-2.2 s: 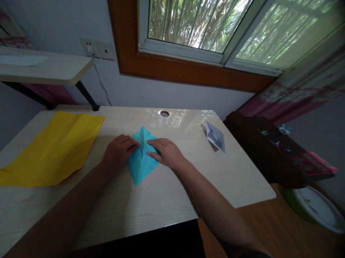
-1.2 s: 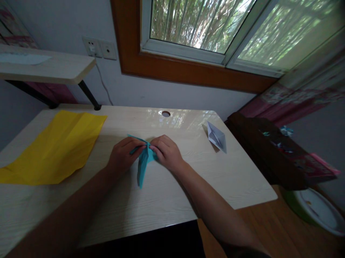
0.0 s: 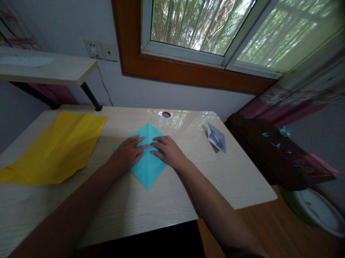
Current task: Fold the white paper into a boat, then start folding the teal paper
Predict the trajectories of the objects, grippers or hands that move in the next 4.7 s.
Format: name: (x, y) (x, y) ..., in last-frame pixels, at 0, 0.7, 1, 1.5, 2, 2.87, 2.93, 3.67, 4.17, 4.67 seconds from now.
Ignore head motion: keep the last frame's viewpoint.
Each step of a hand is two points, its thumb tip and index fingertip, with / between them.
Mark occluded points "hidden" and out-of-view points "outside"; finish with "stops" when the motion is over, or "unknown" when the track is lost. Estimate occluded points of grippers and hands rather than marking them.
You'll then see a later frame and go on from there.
teal origami paper: (148, 155) (149, 151) (150, 148) (154, 151) (157, 138) (151, 127) (151, 127) (148, 125) (146, 130) (151, 136)
left hand: (143, 153)/(149, 146) (141, 158)/(147, 143) (139, 150)/(141, 139) (141, 163)/(145, 144) (136, 138)/(133, 125) (132, 137)/(129, 126) (134, 139)/(130, 125) (132, 138)/(128, 127) (134, 139)/(128, 123) (135, 139)/(136, 134)
right hand: (153, 153)/(150, 145) (161, 146)/(161, 133) (165, 144)/(166, 129) (169, 146)/(168, 129) (175, 136)/(176, 131) (174, 137)/(171, 135) stops

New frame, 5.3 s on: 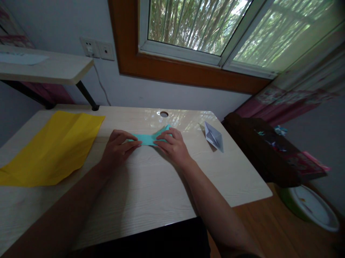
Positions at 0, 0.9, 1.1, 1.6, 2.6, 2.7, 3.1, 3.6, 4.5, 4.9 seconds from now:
teal origami paper: (148, 140) (153, 135) (157, 136) (143, 133) (151, 149) (153, 150) (162, 146) (156, 144) (146, 142) (146, 141)
left hand: (138, 146)/(142, 143) (133, 141)/(136, 139) (131, 139)/(134, 139) (126, 134)/(126, 137) (133, 138)/(142, 142) (136, 139)/(143, 141) (140, 143)/(143, 135) (141, 147)/(138, 130) (137, 143)/(132, 127) (134, 140)/(132, 132)
right hand: (157, 147)/(153, 144) (177, 131)/(175, 129) (176, 130)/(177, 123) (166, 137)/(166, 126) (164, 143)/(165, 140) (164, 143)/(165, 140) (173, 138)/(175, 138) (169, 137)/(171, 137) (163, 140)/(165, 128) (165, 138)/(166, 131)

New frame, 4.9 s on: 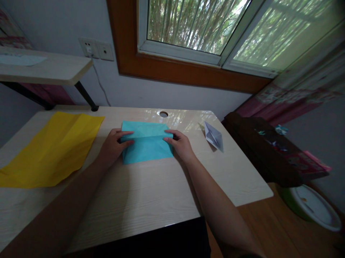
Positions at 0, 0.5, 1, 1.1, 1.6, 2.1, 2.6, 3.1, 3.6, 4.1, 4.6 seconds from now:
teal origami paper: (146, 141) (146, 145) (145, 150) (145, 150) (145, 153) (147, 150) (151, 147) (150, 150) (149, 153) (144, 155) (142, 139)
left hand: (133, 141)/(132, 133) (132, 139)/(133, 137) (135, 143)/(135, 142) (134, 144)/(135, 143) (140, 150)/(141, 151) (137, 147)/(137, 147) (134, 145)/(135, 147) (135, 144)/(135, 146) (131, 137)/(133, 140) (137, 141)/(136, 132) (135, 142)/(133, 128)
right hand: (164, 139)/(165, 131) (162, 142)/(162, 135) (154, 152)/(151, 143) (154, 151)/(151, 145) (151, 151)/(150, 151) (164, 145)/(161, 147) (168, 142)/(165, 143) (160, 147)/(158, 147) (163, 144)/(159, 142) (163, 146)/(157, 142) (162, 140)/(163, 125)

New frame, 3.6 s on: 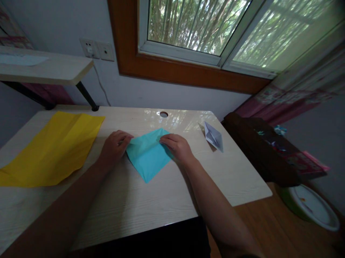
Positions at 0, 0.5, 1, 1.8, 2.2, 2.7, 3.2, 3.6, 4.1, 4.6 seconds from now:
teal origami paper: (149, 153) (145, 155) (142, 139) (144, 137) (142, 136) (144, 140) (143, 143) (145, 148) stops
left hand: (131, 136)/(134, 139) (138, 141)/(137, 132) (136, 142)/(134, 128) (134, 138)/(132, 130) (132, 136)/(129, 131) (134, 138)/(132, 133) (135, 138)/(133, 135) (136, 139)/(135, 139) (142, 148)/(143, 144) (141, 146)/(141, 144)
right hand: (164, 144)/(159, 142) (164, 145)/(158, 141) (163, 139)/(163, 125) (160, 143)/(165, 124) (163, 139)/(163, 132) (163, 138)/(162, 137) (159, 141)/(158, 141) (157, 144)/(155, 143) (155, 146)/(151, 142) (153, 149)/(148, 145)

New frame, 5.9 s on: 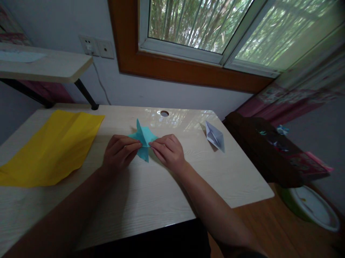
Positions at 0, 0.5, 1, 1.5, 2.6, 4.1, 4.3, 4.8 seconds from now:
teal origami paper: (144, 141) (145, 149) (146, 144) (147, 141) (145, 141) (147, 150) (145, 149) (148, 147)
left hand: (138, 148)/(142, 146) (141, 150)/(144, 148) (139, 148)/(142, 145) (134, 139)/(133, 137) (145, 152)/(143, 144) (137, 147)/(137, 145) (133, 140)/(132, 141) (143, 146)/(136, 138)
right hand: (153, 149)/(149, 145) (150, 153)/(147, 150) (152, 150)/(150, 147) (158, 144)/(156, 143) (150, 150)/(148, 148) (151, 149)/(152, 146) (153, 146)/(156, 144) (154, 141)/(157, 140)

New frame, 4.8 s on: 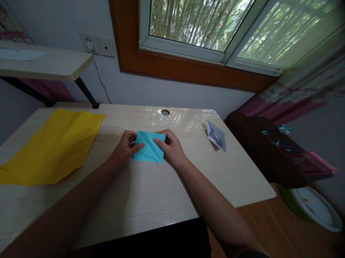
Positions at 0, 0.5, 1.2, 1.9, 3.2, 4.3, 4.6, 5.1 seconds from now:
teal origami paper: (149, 146) (143, 139) (142, 136) (143, 137) (151, 149) (148, 150) (147, 157) (148, 155)
left hand: (144, 145)/(137, 137) (135, 135)/(131, 136) (136, 134)/(133, 136) (135, 135)/(125, 125) (147, 156)/(149, 140) (145, 150)/(138, 134) (146, 149)/(145, 138) (145, 145)/(137, 139)
right hand: (155, 140)/(157, 139) (152, 143)/(154, 144) (152, 147)/(153, 137) (157, 143)/(155, 137) (160, 139)/(162, 139) (155, 145)/(152, 145) (152, 151)/(148, 149) (151, 148)/(152, 136)

